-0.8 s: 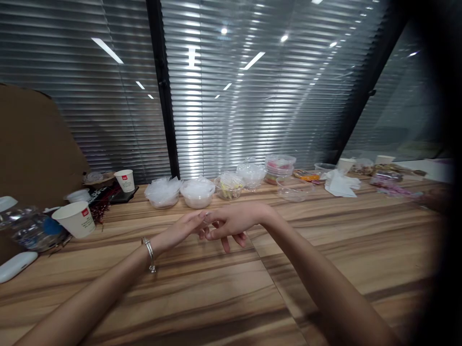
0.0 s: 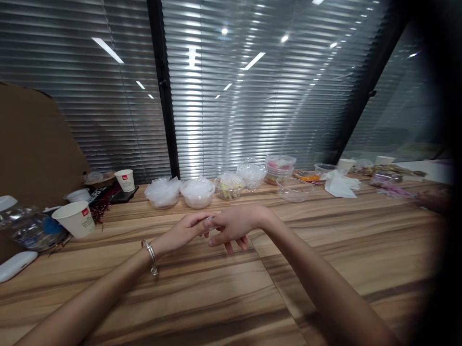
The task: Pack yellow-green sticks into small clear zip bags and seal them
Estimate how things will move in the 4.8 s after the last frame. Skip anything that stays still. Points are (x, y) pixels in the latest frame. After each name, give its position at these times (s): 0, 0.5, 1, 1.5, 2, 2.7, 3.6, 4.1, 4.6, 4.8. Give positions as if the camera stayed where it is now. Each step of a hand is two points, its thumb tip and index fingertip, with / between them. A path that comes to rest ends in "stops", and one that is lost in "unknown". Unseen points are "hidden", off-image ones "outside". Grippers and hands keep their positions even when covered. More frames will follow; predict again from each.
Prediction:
small clear zip bag: (209, 229) (212, 235) (212, 238) (203, 230) (199, 230) (201, 231) (202, 232) (208, 242) stops
yellow-green stick: hidden hidden hidden hidden (343, 285) hidden (284, 273) (224, 227) (227, 232) (228, 233)
left hand: (212, 221)/(224, 218) (215, 225)/(227, 226) (212, 221)/(227, 227) (201, 214)/(215, 220) (202, 216)/(211, 221) (203, 218)/(213, 221) (204, 216)/(215, 224) (204, 221)/(218, 223) (213, 231)/(217, 223) (214, 232)/(218, 224)
right hand: (212, 248)/(207, 239) (216, 257)/(211, 247) (219, 253)/(212, 250) (217, 216)/(217, 217) (212, 225)/(215, 224) (216, 226)/(217, 229) (298, 284)/(299, 291) (230, 234)/(229, 230) (234, 237)/(234, 231) (235, 235)/(234, 231)

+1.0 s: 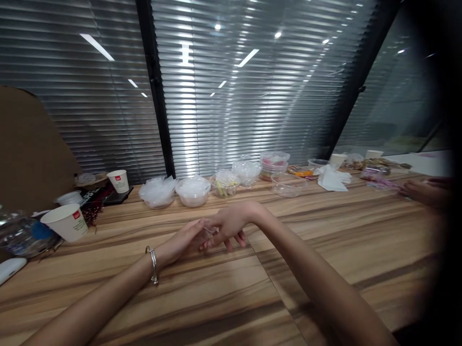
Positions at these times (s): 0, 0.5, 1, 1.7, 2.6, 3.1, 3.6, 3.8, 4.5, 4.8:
small clear zip bag: (206, 236) (198, 229) (194, 229) (196, 230) (197, 230) (203, 240) stops
yellow-green stick: hidden hidden (333, 276) hidden (278, 267) (219, 225) (222, 230) stops
left hand: (207, 220)/(222, 225) (196, 213)/(210, 219) (196, 215)/(206, 219) (198, 217)/(208, 220) (199, 215)/(211, 222) (198, 220)/(213, 221) (207, 229)/(212, 222) (209, 230)/(213, 222) (210, 233)/(212, 224) (212, 233)/(215, 225)
right hand: (214, 251)/(207, 248) (211, 214)/(211, 215) (207, 223)/(210, 223) (211, 224)/(212, 227) (291, 278)/(292, 284) (225, 231)/(224, 227) (229, 234)/(229, 228) stops

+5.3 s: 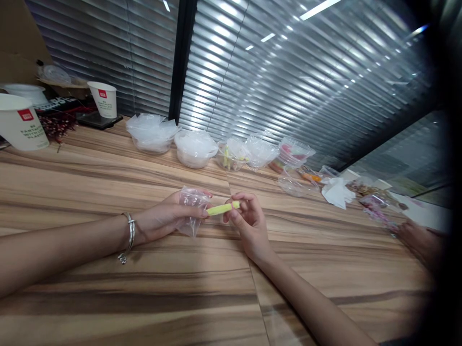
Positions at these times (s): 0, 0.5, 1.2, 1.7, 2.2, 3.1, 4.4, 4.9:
small clear zip bag: (192, 211) (194, 214) (193, 214) (193, 215) (194, 218) stops
left hand: (209, 214)/(213, 196) (211, 217)/(215, 201) (211, 214)/(215, 202) (211, 214)/(215, 204) (212, 223)/(219, 207) (213, 232)/(220, 213) (210, 220)/(218, 201) (211, 220)/(216, 202)
right hand: (231, 212)/(235, 200) (235, 208)/(234, 206) (232, 208)/(235, 196) (235, 209)/(235, 199) (232, 213)/(238, 202) (232, 216)/(236, 214) (211, 234)/(234, 200) (212, 232)/(235, 202)

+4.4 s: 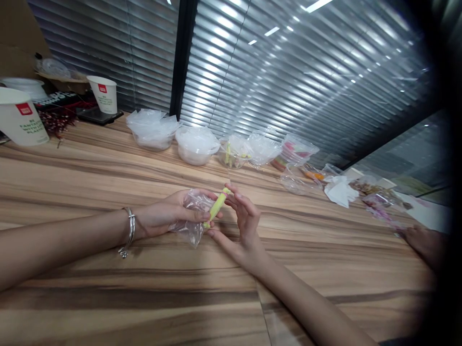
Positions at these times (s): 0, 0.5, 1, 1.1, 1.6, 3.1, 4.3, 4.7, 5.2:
small clear zip bag: (193, 217) (193, 217) (193, 218) (192, 218) (192, 218) (193, 219) (192, 208) (192, 204) (190, 202)
left hand: (211, 218)/(219, 199) (212, 217)/(218, 199) (213, 217)/(218, 199) (212, 216)/(218, 199) (212, 216)/(218, 200) (212, 218)/(221, 205) (208, 207)/(214, 192) (208, 201)/(212, 187) (208, 197)/(209, 186)
right hand: (212, 231)/(236, 197) (213, 230)/(237, 199) (214, 228)/(238, 201) (214, 228)/(239, 202) (218, 225)/(243, 206) (227, 221)/(243, 201) (241, 206)/(242, 205) (237, 204)/(237, 204) (233, 205)/(234, 205)

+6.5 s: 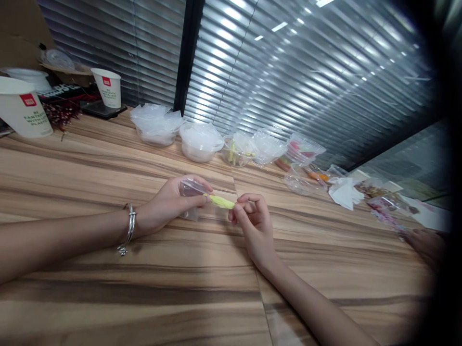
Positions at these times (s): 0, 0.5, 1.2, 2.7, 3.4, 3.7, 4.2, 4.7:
small clear zip bag: (192, 199) (195, 212) (193, 225) (196, 231) (196, 229) (194, 229) stops
yellow-green stick: (222, 202) (230, 205) (231, 208) (205, 227) (197, 230) (193, 230) (192, 235) (191, 235)
left hand: (214, 199)/(212, 192) (207, 181)/(221, 197) (213, 193)/(227, 207) (217, 196)/(228, 225) (215, 195)/(228, 230) (214, 195)/(222, 233) stops
right hand: (237, 206)/(240, 204) (246, 199)/(244, 198) (247, 199)/(247, 206) (222, 214)/(217, 212) (230, 211)/(216, 212) (222, 226)/(206, 211) (216, 235)/(206, 216) (215, 233)/(202, 217)

